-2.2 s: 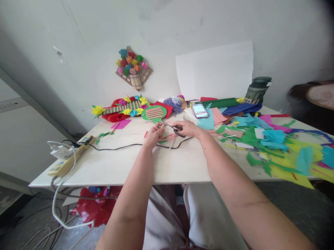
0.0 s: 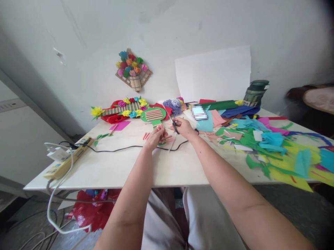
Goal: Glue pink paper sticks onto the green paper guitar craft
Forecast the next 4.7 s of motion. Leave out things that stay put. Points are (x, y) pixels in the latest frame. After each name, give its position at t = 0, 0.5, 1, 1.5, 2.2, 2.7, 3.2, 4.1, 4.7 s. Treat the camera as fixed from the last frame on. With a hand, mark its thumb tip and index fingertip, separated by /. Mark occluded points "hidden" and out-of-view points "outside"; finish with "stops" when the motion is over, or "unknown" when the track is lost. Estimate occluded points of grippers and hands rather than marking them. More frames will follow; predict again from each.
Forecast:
pink paper stick: (158, 125) (158, 125) (165, 126) (164, 126) (158, 126) (159, 126) (160, 127) (161, 130) (162, 130)
left hand: (166, 128)/(164, 134) (170, 133)/(167, 133) (167, 129)/(165, 123) (162, 124)/(162, 126) (165, 130)/(163, 133) (164, 128)/(162, 130) (162, 126)/(163, 128) (164, 128)/(165, 130) (163, 129)/(164, 131)
right hand: (169, 128)/(171, 121) (165, 131)/(166, 122) (171, 122)/(174, 117) (169, 123)/(173, 119) (166, 133)/(168, 127) (164, 134)/(166, 127) (165, 130)/(167, 125) (164, 133)/(167, 127) (164, 133)/(166, 127)

